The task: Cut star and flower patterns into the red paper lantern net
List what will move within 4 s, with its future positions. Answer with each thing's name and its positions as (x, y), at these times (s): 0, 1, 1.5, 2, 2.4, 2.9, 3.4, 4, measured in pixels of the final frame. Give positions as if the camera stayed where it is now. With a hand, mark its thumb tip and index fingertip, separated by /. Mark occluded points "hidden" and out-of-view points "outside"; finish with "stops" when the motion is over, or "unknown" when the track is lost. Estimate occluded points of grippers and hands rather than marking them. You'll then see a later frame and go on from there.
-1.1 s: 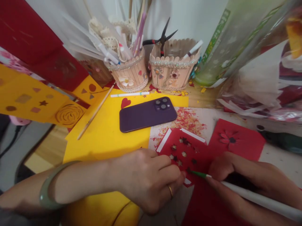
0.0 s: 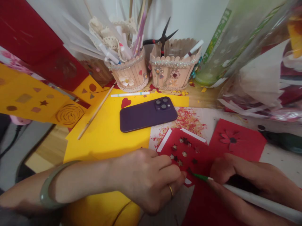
right hand: (208, 178)/(221, 193) (204, 176)/(215, 189) (205, 175)/(215, 188) (208, 176)/(222, 192) (207, 173)/(220, 190) (210, 171)/(222, 187) (208, 174)/(220, 189) (208, 175)/(220, 190)

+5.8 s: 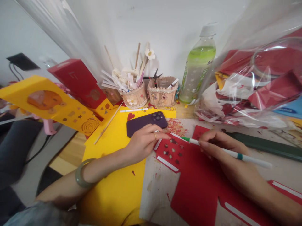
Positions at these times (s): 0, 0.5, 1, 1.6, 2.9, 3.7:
white brush marker with green tip: (227, 153) (231, 151) (226, 151) (210, 158) (139, 114) (138, 116)
left hand: (158, 135)/(170, 139) (162, 137)/(169, 136) (168, 146)/(172, 139) (173, 155)/(175, 148) (131, 115)/(131, 109) (124, 77)/(131, 75)
right hand: (198, 139)/(203, 147) (201, 136)/(208, 150) (207, 139)/(203, 151) (190, 150)/(191, 156) (193, 138)/(192, 147) (190, 142)/(193, 150)

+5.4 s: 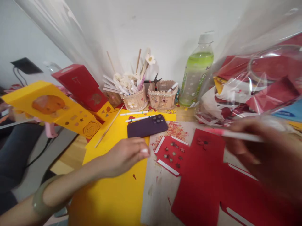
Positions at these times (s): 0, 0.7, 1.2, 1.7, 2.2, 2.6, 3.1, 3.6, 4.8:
left hand: (153, 151)/(150, 158) (163, 166)/(169, 161) (162, 164)/(167, 162) stops

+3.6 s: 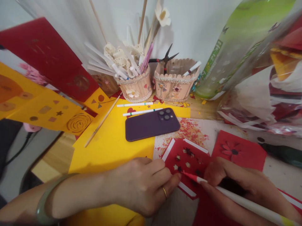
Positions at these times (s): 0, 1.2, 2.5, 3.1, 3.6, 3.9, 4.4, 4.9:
right hand: (199, 180)/(211, 191) (201, 178)/(214, 194) (202, 179)/(215, 196) (203, 177)/(218, 197) (204, 181)/(219, 197) (204, 181)/(218, 196) (204, 177)/(218, 195) (201, 177)/(217, 194)

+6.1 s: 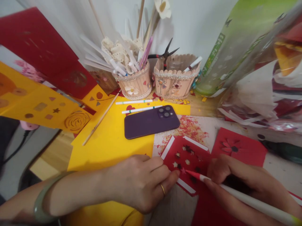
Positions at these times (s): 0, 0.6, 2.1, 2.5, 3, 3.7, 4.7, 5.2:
white brush marker with pink tip and yellow band: (247, 200) (246, 199) (247, 201) (247, 200) (246, 199) (246, 199) (245, 201) (255, 190)
right hand: (204, 178)/(219, 192) (201, 176)/(215, 191) (202, 177)/(215, 192) (206, 175)/(220, 191) (202, 176)/(218, 193) (204, 173)/(220, 191) (200, 179)/(214, 193) (211, 165)/(223, 182)

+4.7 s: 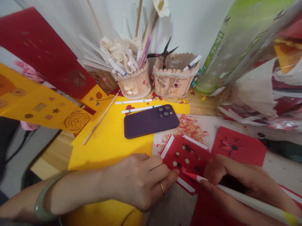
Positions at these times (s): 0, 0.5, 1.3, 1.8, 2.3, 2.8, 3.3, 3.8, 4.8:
white brush marker with pink tip and yellow band: (245, 199) (255, 189) (286, 197) (278, 192) (277, 191) (259, 185) (250, 167) (247, 165) (234, 171)
left hand: (168, 181)/(176, 172) (168, 180)/(176, 172) (167, 179)/(184, 173) (168, 174)/(184, 170) (166, 172)/(169, 167) (166, 171)/(163, 170) (166, 167)/(173, 160) (168, 160)/(174, 154) (167, 159)/(171, 155)
right hand: (199, 177)/(213, 191) (210, 164)/(223, 181) (215, 164)/(232, 179) (212, 162)/(226, 176) (211, 162)/(225, 175) (204, 167)/(225, 181) (202, 147)/(213, 160) (201, 148)/(213, 160) (191, 157)/(201, 168)

